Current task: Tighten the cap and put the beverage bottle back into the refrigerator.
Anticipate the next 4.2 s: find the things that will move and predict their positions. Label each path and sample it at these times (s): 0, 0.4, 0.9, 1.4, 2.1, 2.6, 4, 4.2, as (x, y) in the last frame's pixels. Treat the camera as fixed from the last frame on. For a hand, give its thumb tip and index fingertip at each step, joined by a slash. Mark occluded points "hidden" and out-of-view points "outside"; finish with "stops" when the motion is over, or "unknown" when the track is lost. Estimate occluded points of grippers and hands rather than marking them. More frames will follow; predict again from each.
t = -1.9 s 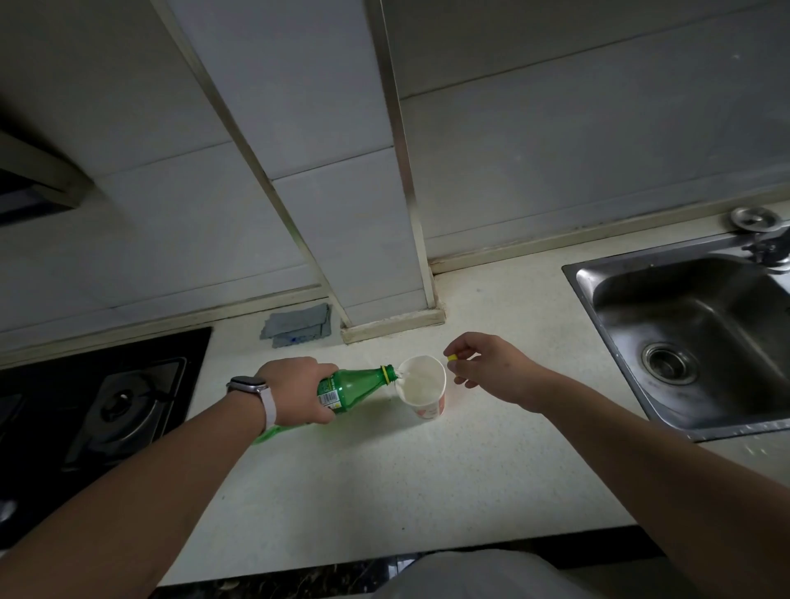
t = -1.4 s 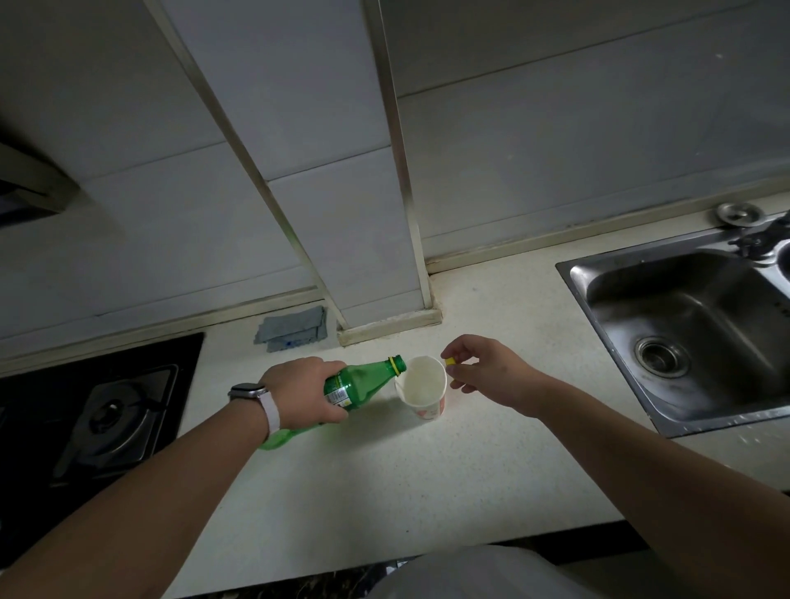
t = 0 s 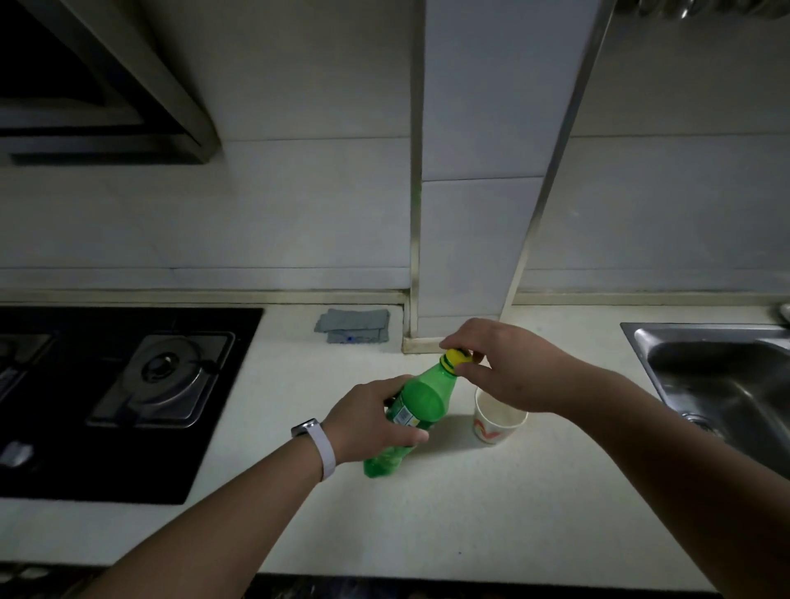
green plastic soda bottle: (412, 415) (433, 412) (471, 426) (505, 451) (513, 439) (506, 429) (273, 470) (113, 554)
yellow bottle cap: (458, 357) (482, 357) (517, 360) (550, 383) (565, 376) (559, 374) (204, 382) (4, 465)
left hand: (429, 437)/(428, 386) (453, 436)/(451, 382) (491, 448)/(481, 396) (530, 470)/(523, 417) (541, 454)/(513, 415) (531, 442)/(505, 401) (298, 466)/(267, 434) (147, 543)/(104, 511)
right hand: (453, 361)/(435, 340) (474, 338)/(496, 358) (522, 376)/(495, 344) (556, 397)/(526, 372) (561, 384)/(549, 372) (559, 374)/(555, 372) (316, 452)/(306, 482) (188, 518)/(177, 551)

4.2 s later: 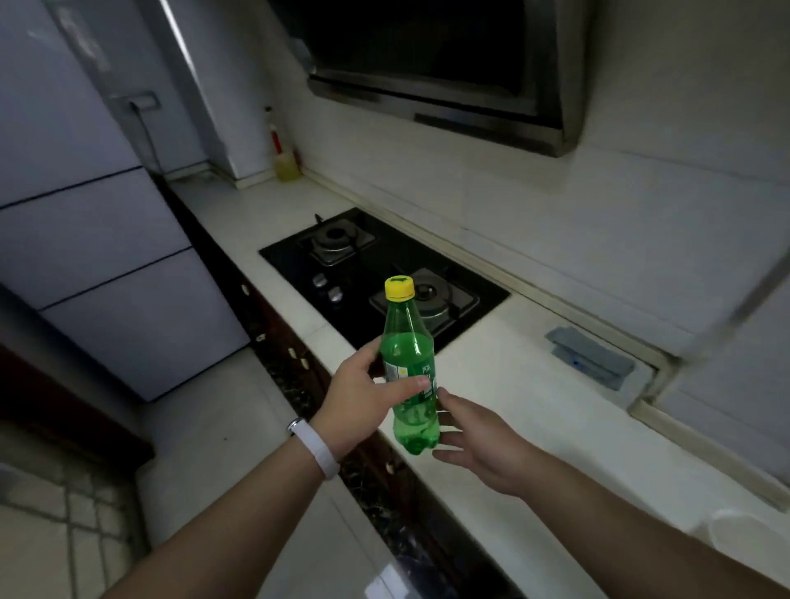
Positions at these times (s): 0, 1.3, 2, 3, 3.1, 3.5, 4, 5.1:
green plastic soda bottle: (410, 371) (58, 316) (39, 246) outside outside outside outside outside
yellow bottle cap: (399, 288) (15, 262) outside outside outside outside outside outside
white upper refrigerator door: (52, 105) (52, 105) (52, 105) (52, 105) (52, 105) (52, 105) outside outside
left hand: (426, 380)/(418, 345) (74, 316)/(57, 300) (49, 245)/(35, 235) outside outside outside outside outside
right hand: (437, 388)/(416, 402) (101, 328)/(95, 345) (73, 257)/(69, 267) outside outside outside outside outside

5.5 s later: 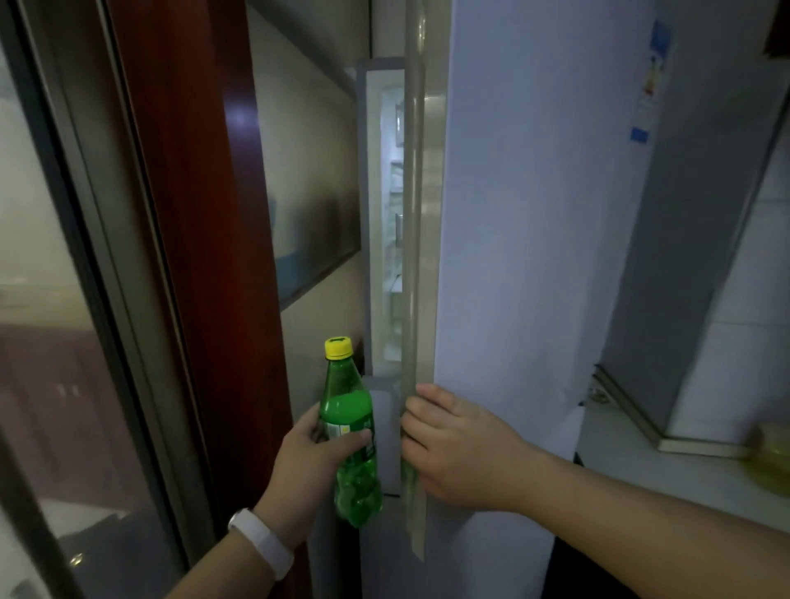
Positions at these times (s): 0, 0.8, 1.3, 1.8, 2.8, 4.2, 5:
green plastic soda bottle: (351, 435) (703, 550) outside (775, 481) (477, 331) (487, 244) (501, 243)
yellow bottle cap: (338, 347) (707, 394) outside (779, 342) (477, 256) (495, 201) (507, 205)
white upper refrigerator door: (525, 228) (744, 253) (780, 248) (776, 244) (744, 264) stops
left hand: (371, 440)/(359, 411) (788, 598)/(718, 512) outside outside (488, 330)/(485, 314) (494, 245)/(492, 234) (508, 242)/(505, 236)
right hand: (422, 453)/(425, 444) outside outside outside (482, 376)/(480, 368) (483, 271)/(481, 268) (499, 265)/(495, 263)

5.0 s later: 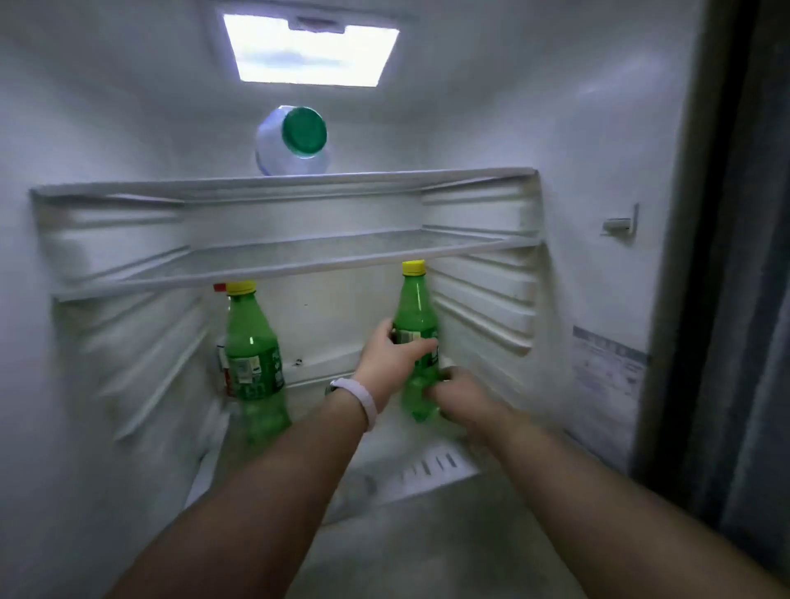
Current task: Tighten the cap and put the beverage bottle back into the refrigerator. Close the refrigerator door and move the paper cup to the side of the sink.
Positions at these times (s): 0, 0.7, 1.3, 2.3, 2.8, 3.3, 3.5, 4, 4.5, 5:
left hand: (433, 343)/(420, 327) (408, 375)/(386, 345) (350, 596)/(323, 540) unknown
right hand: (425, 395)/(417, 389) (437, 424)/(438, 415) (427, 564)/(425, 520) unknown

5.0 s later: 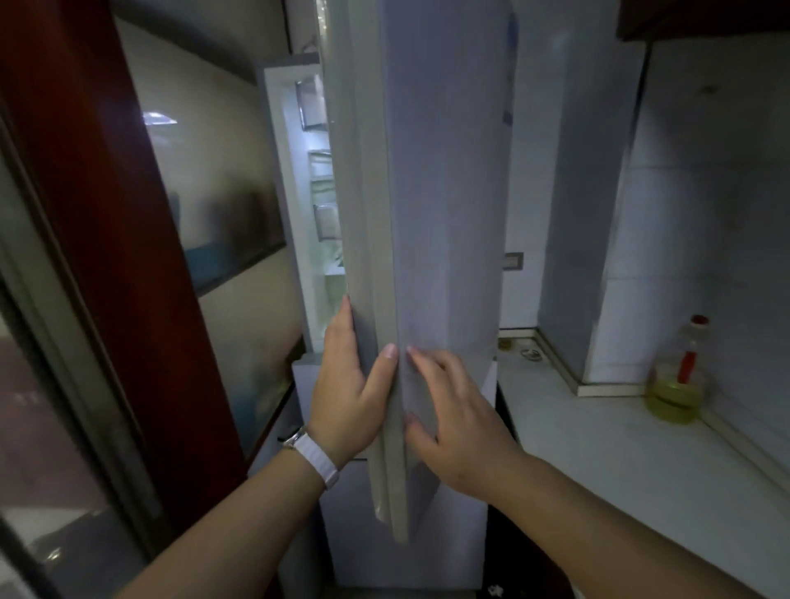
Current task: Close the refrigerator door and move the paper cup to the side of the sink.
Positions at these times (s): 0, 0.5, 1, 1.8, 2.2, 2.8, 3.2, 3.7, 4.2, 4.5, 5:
white upper refrigerator door: (426, 228) (387, 215) (379, 220) (380, 213) (394, 213) (394, 198) (394, 198) (394, 198) (394, 198) hidden hidden
left hand: (393, 343)/(346, 290) (285, 310)/(267, 273) (282, 310)/(252, 276) (303, 277)/(268, 256) (308, 272)/(280, 257) (303, 278)/(285, 268) (319, 342)/(314, 325) (378, 409)/(393, 388) outside unknown
right hand: (401, 410)/(408, 342) (329, 349)/(338, 301) (331, 325)/(329, 283) (337, 298)/(323, 271) (344, 290)/(328, 270) (343, 305)/(343, 292) (353, 329)/(364, 323) (430, 408)/(448, 408) outside unknown

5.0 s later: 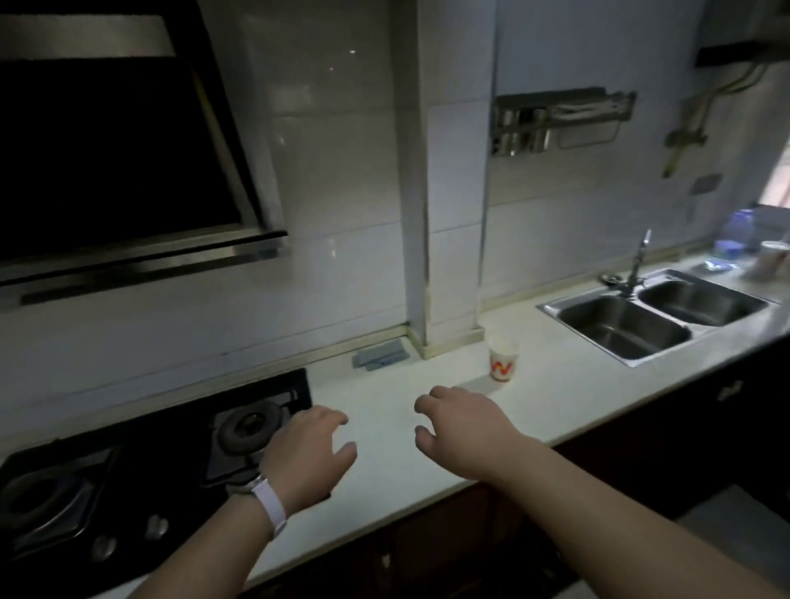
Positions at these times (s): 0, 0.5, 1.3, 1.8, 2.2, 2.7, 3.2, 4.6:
white paper cup with orange print: (502, 359) (502, 359) (502, 359) (502, 359) (500, 362) (503, 357) (510, 351) outside
left hand: (356, 436)/(350, 412) (473, 395)/(466, 380) (481, 368)/(471, 364) (501, 369)/(483, 362) (519, 363)/(484, 348) (520, 358)/(497, 342) (526, 354)/(506, 335) outside
right hand: (416, 420)/(420, 405) (524, 393)/(525, 381) (528, 362)/(531, 362) (529, 366)/(528, 368) (524, 363)/(521, 369) (521, 360)/(515, 367) (525, 360)/(517, 365) outside

